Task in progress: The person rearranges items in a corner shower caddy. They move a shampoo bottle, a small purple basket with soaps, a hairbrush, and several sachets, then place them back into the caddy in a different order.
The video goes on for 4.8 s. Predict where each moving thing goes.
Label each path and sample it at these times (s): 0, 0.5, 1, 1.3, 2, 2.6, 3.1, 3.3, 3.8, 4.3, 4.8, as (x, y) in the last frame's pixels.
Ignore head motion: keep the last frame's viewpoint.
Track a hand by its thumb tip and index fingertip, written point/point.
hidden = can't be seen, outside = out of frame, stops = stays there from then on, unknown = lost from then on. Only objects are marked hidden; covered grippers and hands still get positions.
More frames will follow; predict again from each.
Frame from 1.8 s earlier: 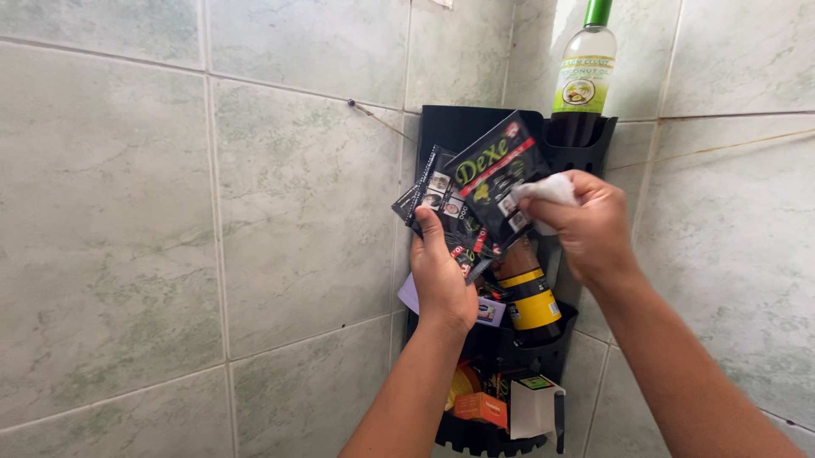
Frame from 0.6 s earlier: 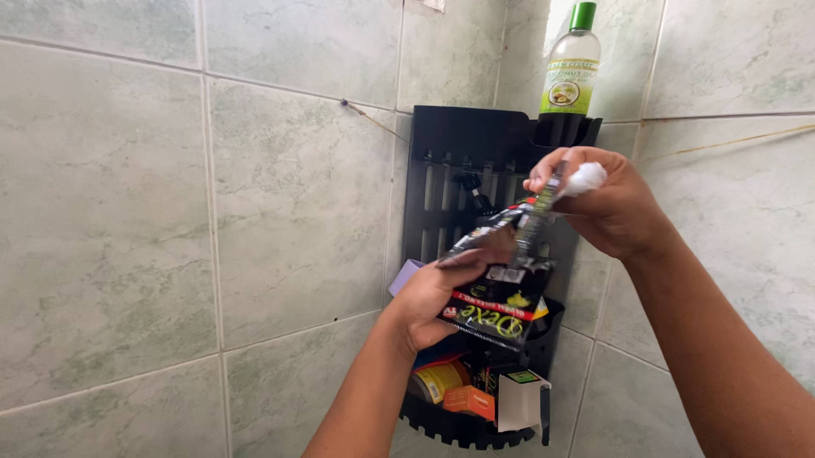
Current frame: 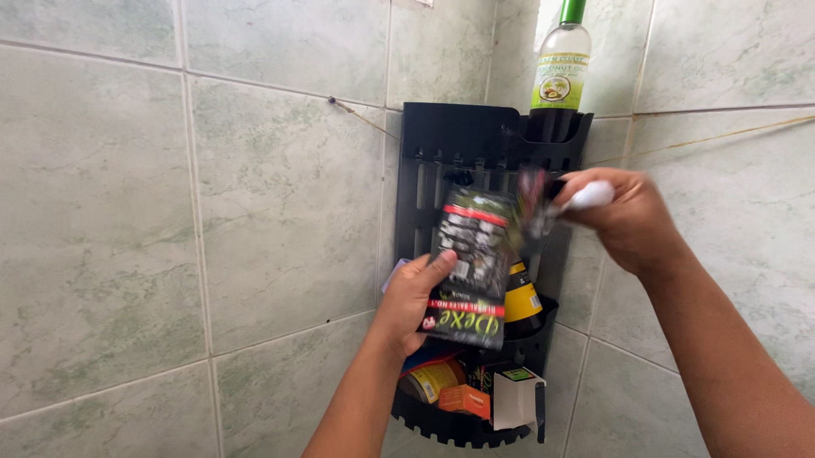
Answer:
bunch of black Dexe sachets: (478, 261) (478, 224) (481, 238) (448, 262) (443, 285) (536, 186) (493, 220) (516, 217) (488, 258) (502, 250) (498, 257)
crumpled white wipe: (587, 196) (597, 204) (543, 220) (513, 224) (475, 247) (611, 192) (537, 252) (569, 236) (535, 240) (561, 256) (573, 255)
left hand: (450, 255)/(465, 267) (435, 242)/(451, 248) (441, 254)/(475, 259) (446, 278)/(456, 274) (454, 263)/(476, 259) (435, 274)/(444, 241) (475, 267)/(451, 216) (452, 258)/(422, 219) (475, 298)/(488, 286) (472, 274)/(485, 260) (472, 282)/(470, 268)
right hand: (565, 209)/(568, 202) (571, 202)/(575, 184) (518, 216)/(522, 199) (488, 236)/(498, 219) (454, 277)/(464, 250) (575, 180)/(593, 174) (529, 225)/(526, 217) (545, 219)/(558, 211) (515, 235)/(525, 223) (542, 237)/(546, 230) (553, 233)/(557, 227)

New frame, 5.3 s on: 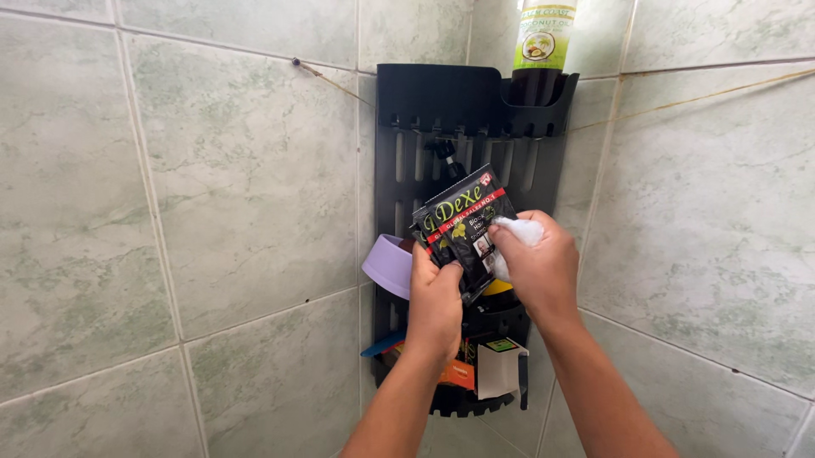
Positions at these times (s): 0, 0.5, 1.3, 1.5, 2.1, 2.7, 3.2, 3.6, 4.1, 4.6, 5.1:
bunch of black Dexe sachets: (466, 233) (439, 238) (462, 263) (460, 269) (356, 221) (461, 277) (434, 290) (286, 217) (292, 215) (330, 219) (338, 232)
crumpled white wipe: (516, 238) (483, 243) (505, 267) (501, 270) (614, 217) (538, 223) (456, 229) (456, 220) (437, 202) (447, 227) (456, 238)
left hand: (458, 261)/(451, 227) (438, 239)/(434, 230) (473, 262)/(479, 249) (472, 271)/(476, 255) (360, 217)/(362, 194) (460, 280)/(473, 255) (432, 292)/(440, 267) (293, 217)/(291, 197) (298, 218)/(299, 188) (335, 223)/(341, 192) (343, 235)/(348, 207)
right hand: (494, 229)/(502, 231) (466, 234)/(479, 233) (476, 242)/(477, 248) (477, 243)/(476, 247) (640, 187)/(614, 192) (494, 222)/(486, 207) (458, 244)/(449, 238) (462, 217)/(460, 200) (452, 205)/(452, 192) (468, 236)/(456, 226) (489, 255)/(470, 236)

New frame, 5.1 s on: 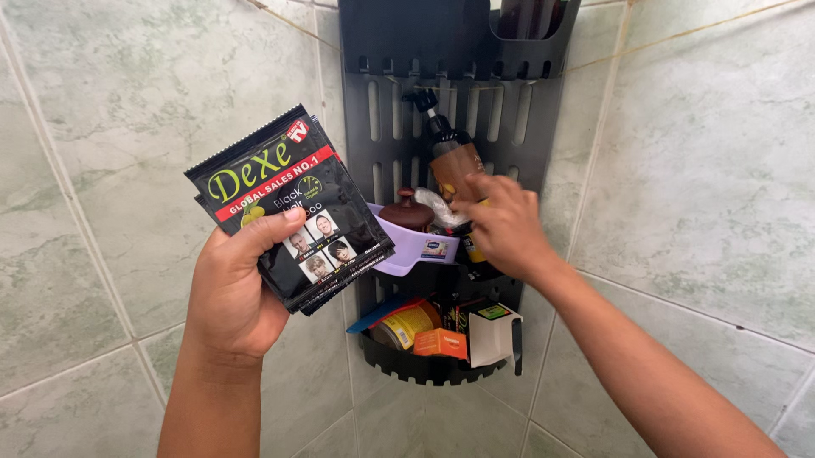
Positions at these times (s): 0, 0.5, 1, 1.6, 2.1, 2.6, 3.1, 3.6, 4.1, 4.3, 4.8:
bunch of black Dexe sachets: (289, 210) (350, 204) (353, 224) (372, 234) (485, 331) (504, 339) (520, 338) (512, 312) (574, 335) (582, 343) (588, 272)
open black Dexe carton: (484, 331) (484, 331) (513, 337) (603, 335) (617, 356) (571, 320) (572, 360) (554, 361) (571, 423) outside (516, 362)
left hand: (294, 214)/(301, 178) (352, 208)/(359, 183) (360, 233)/(381, 200) (379, 239)/(391, 210) (473, 343)/(508, 272) (483, 359)/(509, 278) (494, 352)/(514, 323) (492, 326)/(505, 304) (560, 367)/(547, 269) (569, 373)/(542, 237) (493, 262)/(474, 206)
right hand: (481, 225)/(458, 205) (494, 348)/(519, 307) (561, 331)/(563, 330) (674, 318)/(664, 306) (624, 236)/(599, 206) (558, 219)/(524, 201) (530, 250)/(497, 237) (568, 238)/(543, 226) (567, 361)/(555, 319) (608, 349)/(594, 321) (617, 273)/(612, 255)

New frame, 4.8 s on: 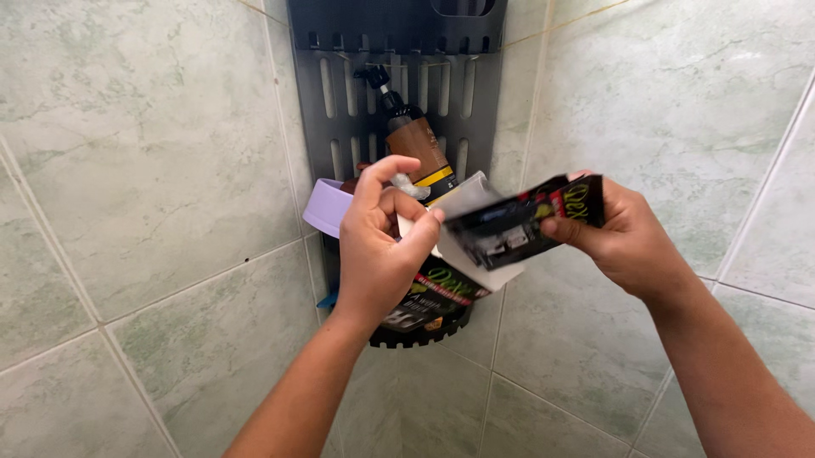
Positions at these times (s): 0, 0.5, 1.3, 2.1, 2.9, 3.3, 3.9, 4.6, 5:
bunch of black Dexe sachets: (522, 223) (492, 238) hidden hidden hidden hidden hidden hidden hidden
open black Dexe carton: (446, 280) (471, 249) (446, 248) (493, 283) (447, 278) (446, 276) (462, 264) stops
brown and yellow pump bottle: (419, 156) (419, 156) (419, 156) (419, 156) (419, 156) (419, 156) (419, 145) (409, 143) (430, 139)
left hand: (437, 217)/(417, 167) (419, 216)/(415, 178) (405, 221)/(421, 215) (425, 271)/(440, 262) (362, 284)/(379, 281) (376, 269)/(392, 267) (362, 184)/(349, 147) (397, 237)/(393, 191) (394, 232)/(388, 193)
right hand: (545, 220)/(541, 206) (499, 246)/(481, 237) (448, 319)/(450, 256) (507, 316)/(525, 313) (436, 300)/(448, 295) (445, 318)/(455, 291) (411, 170)/(440, 127) (395, 170)/(424, 109) (411, 155)/(437, 100)

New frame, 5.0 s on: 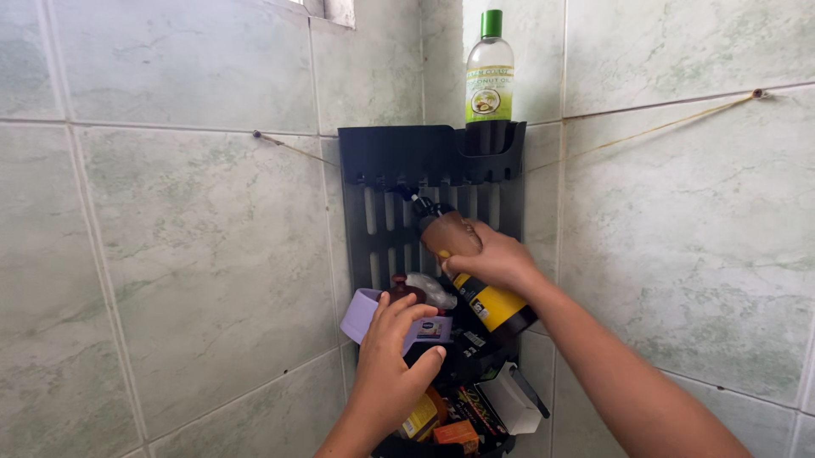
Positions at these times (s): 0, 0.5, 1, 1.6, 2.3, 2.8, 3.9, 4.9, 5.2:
brown and yellow pump bottle: (467, 263) (555, 319) (471, 90) outside (422, 71) (417, 81) (426, 63) (417, 74) (420, 79)
clear bottle with green cap: (489, 87) (489, 87) (489, 87) (489, 87) (489, 87) (483, 80) (415, 77) (393, 70) (392, 72)
left hand: (438, 352)/(431, 313) (506, 353)/(457, 293) (545, 156)/(411, 91) (450, 30)/outside (438, 127)/(378, 55) (412, 127)/(400, 108) (427, 88)/(375, 53) (401, 102)/(354, 41) (406, 99)/(357, 47)
right hand: (450, 272)/(470, 221) (538, 336)/(537, 252) (461, 80)/(463, 58) outside (471, 79)/(487, 53) (459, 111)/(513, 19) (405, 122)/(426, 58) (429, 136)/(432, 110) (431, 126)/(438, 102)

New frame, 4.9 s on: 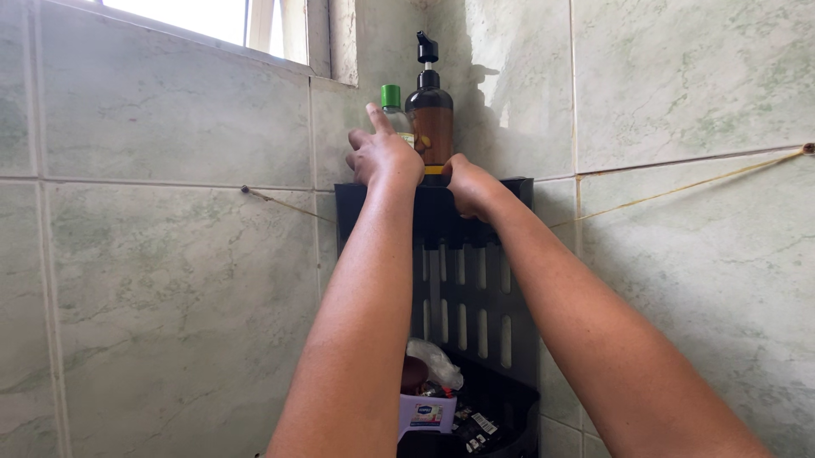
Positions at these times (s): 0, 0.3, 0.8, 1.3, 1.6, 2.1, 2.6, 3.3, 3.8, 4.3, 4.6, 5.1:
crumpled white wipe: (436, 364) (436, 364) (436, 364) (436, 364) (436, 364) (436, 364) (436, 364) (436, 364) (436, 364) (429, 370) (428, 373) (446, 385)
clear bottle with green cap: (395, 134) (395, 135) (394, 137) (384, 147) (384, 147) (384, 147) hidden hidden hidden hidden hidden hidden
left hand: (412, 163)/(365, 103) (419, 160)/(369, 108) (417, 168)/(366, 106) (416, 146)/(364, 83) (421, 149)/(380, 82) (410, 216)/(387, 135) (389, 399)/(373, 304) outside/(382, 407) outside/(420, 383) outside/(429, 393) outside/(439, 390) outside/(437, 379)
right hand: (443, 198)/(448, 171) (443, 189)/(453, 163) (481, 185)/(481, 171) (523, 211)/(530, 192) (513, 214)/(516, 193) (503, 244)/(508, 220) (508, 382)/(511, 348) (501, 428)/(497, 397) (439, 392)/(438, 350) (441, 381)/(422, 360) (445, 385)/(432, 346) (487, 424)/(479, 397)

